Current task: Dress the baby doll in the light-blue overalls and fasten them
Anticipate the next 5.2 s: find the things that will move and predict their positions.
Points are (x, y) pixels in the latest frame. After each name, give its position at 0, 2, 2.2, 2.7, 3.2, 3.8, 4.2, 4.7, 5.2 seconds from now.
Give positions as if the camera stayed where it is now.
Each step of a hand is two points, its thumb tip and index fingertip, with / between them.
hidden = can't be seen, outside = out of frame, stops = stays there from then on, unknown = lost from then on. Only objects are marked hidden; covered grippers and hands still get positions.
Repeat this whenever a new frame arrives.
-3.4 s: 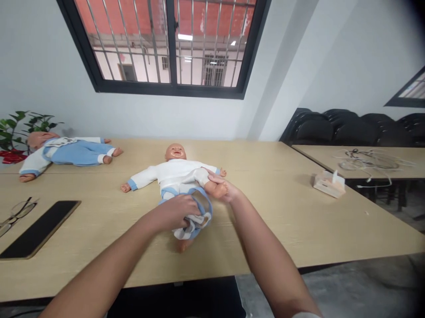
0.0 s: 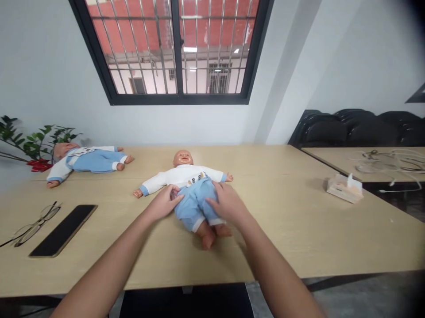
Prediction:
baby doll in white shirt: (189, 180) (188, 197) (187, 195) (184, 194) (183, 199) (188, 199) (193, 196) (194, 194) (195, 192)
light-blue overalls: (196, 201) (189, 215) (186, 213) (182, 210) (176, 218) (185, 215) (192, 213) (197, 214) (199, 213)
right hand: (206, 200)/(206, 187) (210, 262)/(204, 253) (217, 224)/(213, 219) (201, 210)/(198, 212) (206, 217)/(201, 208) (208, 216)/(218, 199) (213, 218)/(213, 200) (201, 200)/(198, 187) (192, 193)/(189, 191)

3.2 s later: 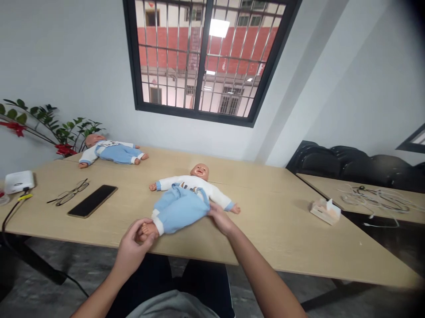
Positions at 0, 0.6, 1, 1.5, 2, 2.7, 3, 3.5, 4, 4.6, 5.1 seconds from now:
baby doll in white shirt: (190, 192) (194, 193) (197, 192) (198, 191) (199, 191) (199, 191) (197, 192) (196, 191) (202, 191) (202, 195) (204, 192)
light-blue overalls: (182, 207) (188, 207) (195, 205) (199, 207) (200, 207) (200, 206) (199, 207) (197, 205) (198, 202) (199, 209) (199, 207)
left hand: (152, 232)/(151, 222) (175, 264)/(177, 255) (194, 248)/(197, 242) (184, 190)/(185, 187) (179, 190)/(181, 186) (186, 188)/(186, 187) (181, 192)/(183, 185) (179, 186)/(182, 184) (178, 183)/(179, 180) (179, 184)/(182, 184) (180, 190)/(180, 189)
right hand: (205, 209)/(202, 203) (207, 209)/(216, 200) (211, 211)/(212, 198) (203, 195)/(202, 186) (196, 190)/(194, 188) (193, 177)/(195, 186) (190, 178)/(192, 183) (177, 183)/(171, 181) (195, 179)/(189, 179) (197, 183)/(189, 183) unknown

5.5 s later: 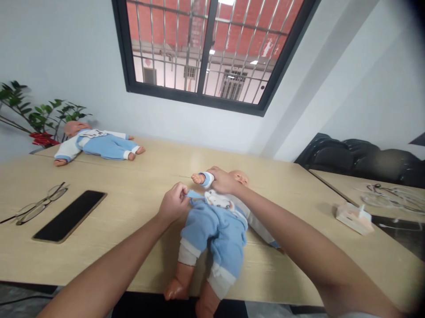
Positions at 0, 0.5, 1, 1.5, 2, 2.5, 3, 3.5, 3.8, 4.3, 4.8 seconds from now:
baby doll in white shirt: (220, 204) (216, 209) (213, 208) (213, 206) (218, 202) (215, 206) (216, 206) (220, 209) (220, 213) stops
light-blue overalls: (216, 224) (213, 229) (209, 232) (208, 229) (211, 225) (207, 230) (206, 229) (208, 234) (211, 238) stops
left hand: (186, 196)/(185, 196) (185, 192)/(191, 189) (187, 189)/(188, 183) (191, 197)/(191, 184) (176, 190)/(181, 183) (174, 185)/(177, 184) (172, 199)/(172, 201) (210, 194)/(213, 187) (240, 208)/(242, 209) (231, 207)/(235, 203) (232, 208)/(236, 209)
right hand: (211, 183)/(205, 182) (198, 190)/(193, 197) (194, 183)/(197, 188) (189, 182)/(196, 186) (213, 175)/(216, 178) (215, 182)/(216, 191) (244, 209)/(243, 212) (243, 212)/(242, 213) (244, 215)/(244, 215) (250, 223)/(249, 225) (257, 232)/(258, 236)

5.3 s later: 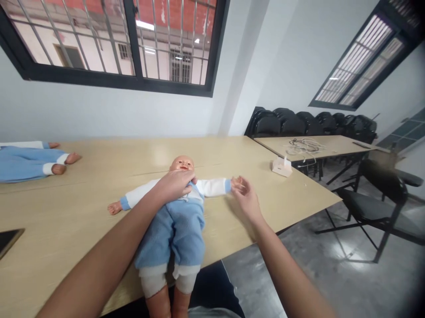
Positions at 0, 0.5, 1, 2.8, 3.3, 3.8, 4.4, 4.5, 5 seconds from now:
baby doll in white shirt: (179, 200) (178, 195) (178, 199) (184, 200) (181, 191) (184, 193) (191, 191) (192, 191) (188, 193)
light-blue overalls: (175, 224) (174, 220) (175, 224) (177, 227) (176, 223) (176, 220) (194, 219) (194, 219) (183, 213)
left hand: (187, 184)/(193, 182) (186, 177)/(187, 177) (186, 189)/(188, 185) (190, 199)/(202, 192) (171, 163)/(167, 158) (192, 185)/(195, 177) (210, 215)/(213, 218) (193, 215)/(197, 216) (149, 267)/(149, 262)
right hand: (230, 186)/(235, 175) (198, 188)/(191, 189) (203, 184)/(201, 192) (206, 174)/(203, 176) unknown

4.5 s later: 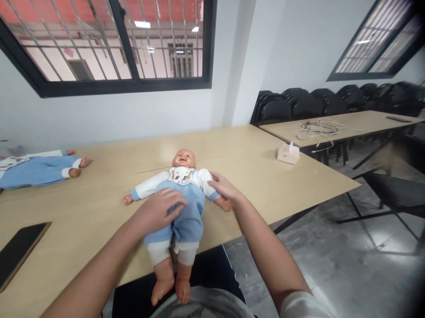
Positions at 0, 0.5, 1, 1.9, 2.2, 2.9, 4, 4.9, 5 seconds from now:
baby doll in white shirt: (181, 184) (177, 187) (170, 194) (171, 194) (174, 193) (172, 192) (174, 177) stops
light-blue overalls: (178, 208) (175, 206) (172, 212) (171, 216) (173, 216) (171, 215) (165, 198) stops
left hand: (183, 207)/(186, 207) (147, 252)/(147, 248) (148, 262)/(146, 260) (180, 301)/(184, 279) (188, 285)/(187, 279) (180, 289)/(181, 274) (206, 183)/(206, 181) (206, 193)/(205, 194) (198, 187)/(197, 186)
right hand: (209, 181)/(204, 172) (154, 307)/(152, 296) (158, 292)/(154, 275) (192, 247)/(193, 247) (189, 263)/(189, 270) (196, 269)/(198, 278) (212, 195)/(213, 189) (212, 195)/(216, 186) (212, 195)/(217, 184)

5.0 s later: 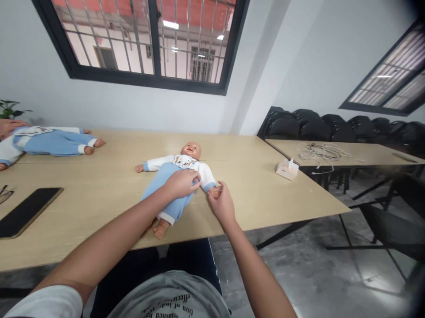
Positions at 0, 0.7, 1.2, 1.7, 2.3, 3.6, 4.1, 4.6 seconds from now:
baby doll in white shirt: (181, 168) (171, 159) (181, 157) (218, 145) (235, 136) (245, 139) stops
light-blue overalls: (170, 185) (169, 180) (178, 173) (212, 151) (230, 140) (236, 141) stops
left hand: (199, 181)/(198, 180) (157, 179)/(152, 187) (152, 172)/(157, 174) (160, 184)/(160, 190) (163, 190)/(162, 194) unknown
right hand: (210, 192)/(216, 182) (156, 234)/(149, 211) (147, 199)/(150, 185) (188, 151)/(191, 152) (214, 143)/(214, 141) unknown

